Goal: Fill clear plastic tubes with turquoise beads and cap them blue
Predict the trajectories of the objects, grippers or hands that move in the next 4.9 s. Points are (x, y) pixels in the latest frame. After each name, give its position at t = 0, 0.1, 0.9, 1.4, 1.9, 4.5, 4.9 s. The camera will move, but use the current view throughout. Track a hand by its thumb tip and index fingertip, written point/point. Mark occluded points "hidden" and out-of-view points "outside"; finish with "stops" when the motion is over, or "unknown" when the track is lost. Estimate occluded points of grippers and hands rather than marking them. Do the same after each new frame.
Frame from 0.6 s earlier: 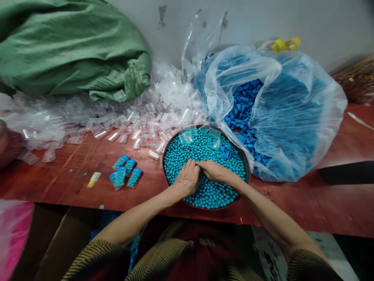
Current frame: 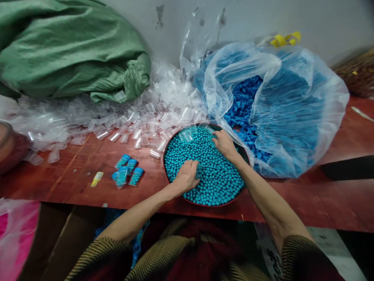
clear tube of turquoise beads: hidden hidden (202, 170) (201, 171) hidden hidden (189, 159)
left hand: (197, 178)/(199, 166) (198, 178)/(200, 164) (199, 179)/(201, 158) (201, 182)/(201, 158) (186, 170)/(187, 153) unknown
right hand: (212, 141)/(211, 135) (210, 144)/(207, 139) (205, 164)/(199, 163) (202, 163)/(199, 164) (217, 165)/(217, 157) (191, 150)/(187, 148) (223, 159)/(223, 157)

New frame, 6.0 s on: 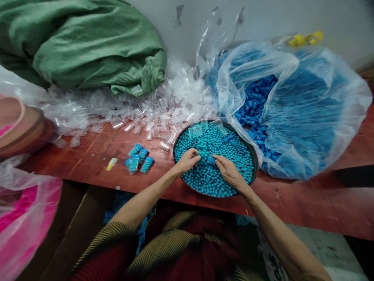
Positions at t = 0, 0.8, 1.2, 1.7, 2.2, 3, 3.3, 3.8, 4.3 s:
clear tube of turquoise beads: (202, 157) (203, 166) (202, 167) (206, 167) (207, 173) (154, 161) (150, 167) stops
blue cap: (211, 160) (207, 162) (205, 162) (208, 162) (208, 164) (158, 158) (154, 161) stops
blue cap: hidden hidden hidden hidden hidden hidden (231, 151) (219, 161) (219, 163)
left hand: (201, 158)/(200, 156) (210, 167)/(210, 159) (208, 165)/(209, 159) (210, 168)/(211, 155) (210, 168)/(211, 160) (158, 159)/(158, 152) (179, 156)/(181, 152) (204, 158)/(203, 153) (205, 155)/(203, 154)
right hand: (215, 161)/(209, 157) (213, 163)/(209, 162) (211, 167)/(204, 163) (213, 162)/(211, 154) (199, 176)/(210, 156) (229, 153)/(231, 145) (230, 153)/(231, 149) (221, 165)/(217, 158) (222, 167)/(219, 164)

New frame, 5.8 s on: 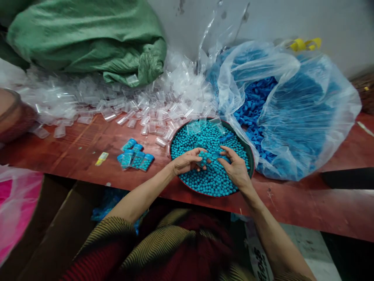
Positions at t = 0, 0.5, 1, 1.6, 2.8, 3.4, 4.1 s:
clear tube of turquoise beads: (203, 158) (203, 159) (202, 156) (204, 157) (201, 160) (204, 164) (177, 157)
blue cap: (221, 151) (208, 154) (217, 153) (214, 151) (204, 156) (205, 155) (180, 154)
left hand: (204, 159)/(206, 153) (207, 162)/(209, 157) (202, 154)/(207, 148) (206, 158)/(208, 153) (206, 159)/(207, 152) (208, 163)/(209, 150) (180, 158)/(182, 151)
right hand: (219, 157)/(218, 148) (212, 158)/(210, 155) (220, 157)/(218, 150) (217, 156)/(215, 149) (209, 159)/(206, 154) (196, 171)/(206, 149) (192, 172)/(193, 156)

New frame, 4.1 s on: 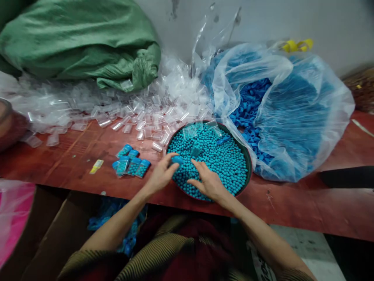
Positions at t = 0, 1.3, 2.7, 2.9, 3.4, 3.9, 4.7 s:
clear tube of turquoise beads: (174, 163) (135, 163) stops
blue cap: (177, 160) (134, 155) stops
clear tube of turquoise beads: (196, 151) (199, 153) (199, 156) (200, 159) (200, 162) (200, 168) (202, 172)
blue cap: hidden (214, 153) (207, 154) (203, 155) (203, 158) (202, 163) (202, 162)
left hand: (177, 163)/(179, 156) (202, 156)/(202, 151) (203, 159)/(204, 156) (205, 161)/(206, 157) (207, 164)/(207, 154) (206, 169)/(205, 161) (206, 168)/(206, 160)
right hand: (190, 178)/(191, 162) (216, 156)/(211, 150) (210, 155)/(207, 153) (208, 156)/(205, 156) (208, 161)/(203, 160) (210, 170)/(204, 162) (193, 175)/(204, 153)

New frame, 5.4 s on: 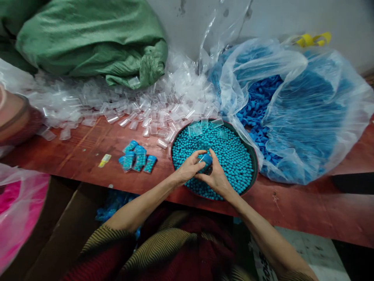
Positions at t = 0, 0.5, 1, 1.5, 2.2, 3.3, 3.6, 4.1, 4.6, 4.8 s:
clear tube of turquoise beads: (203, 164) (199, 168) (141, 151) (136, 162) stops
blue cap: (207, 159) (199, 161) (145, 148) (142, 158) stops
clear tube of turquoise beads: hidden hidden hidden (197, 146) (201, 146) (199, 149) (201, 153) (201, 155) (202, 156) (205, 157)
blue cap: hidden hidden hidden hidden hidden hidden hidden (208, 153) (211, 155) (216, 154)
handful of blue caps: hidden hidden hidden hidden (252, 120) (234, 147) stops
left hand: (209, 164)/(207, 154) (203, 164)/(205, 159) (147, 150)/(143, 142) (195, 150)/(197, 143) (203, 150)/(203, 144) (202, 150)/(203, 147) (204, 153)/(204, 150) (205, 153)/(203, 151) (204, 156)/(205, 151) (206, 158)/(208, 153)
right hand: (195, 174)/(208, 149) (190, 175)/(199, 152) (217, 148)/(216, 139) (216, 135)/(219, 129) (242, 125)/(246, 120) (237, 148)/(234, 144) (223, 144)/(217, 142) (210, 156)/(206, 151) (215, 158)/(212, 159) (219, 157)/(215, 156)

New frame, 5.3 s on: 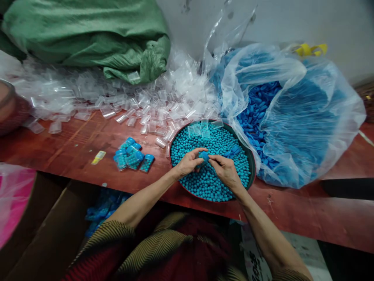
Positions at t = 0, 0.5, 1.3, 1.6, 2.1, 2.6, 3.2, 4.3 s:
clear tube of turquoise beads: (200, 161) (201, 163) (200, 163) (200, 163) (144, 148) (150, 141) stops
blue cap: (204, 156) (203, 158) (200, 155) (201, 155) (146, 144) (150, 136) stops
clear tube of turquoise beads: hidden hidden hidden hidden hidden (199, 144) (200, 152) (200, 155)
blue cap: hidden hidden hidden hidden hidden hidden (241, 145) (207, 153)
left hand: (206, 160)/(208, 150) (208, 161)/(206, 153) (205, 157)/(204, 152) (203, 157)/(204, 151) (148, 143)/(146, 136) (198, 148)/(199, 141) (203, 154)/(203, 154) (205, 154)/(204, 152)
right hand: (209, 160)/(204, 159) (214, 157)/(213, 147) (192, 166)/(201, 149) (191, 165)/(202, 149) (207, 152)/(207, 147) (202, 146)/(203, 144) (237, 146)/(239, 146) (211, 155)/(204, 149)

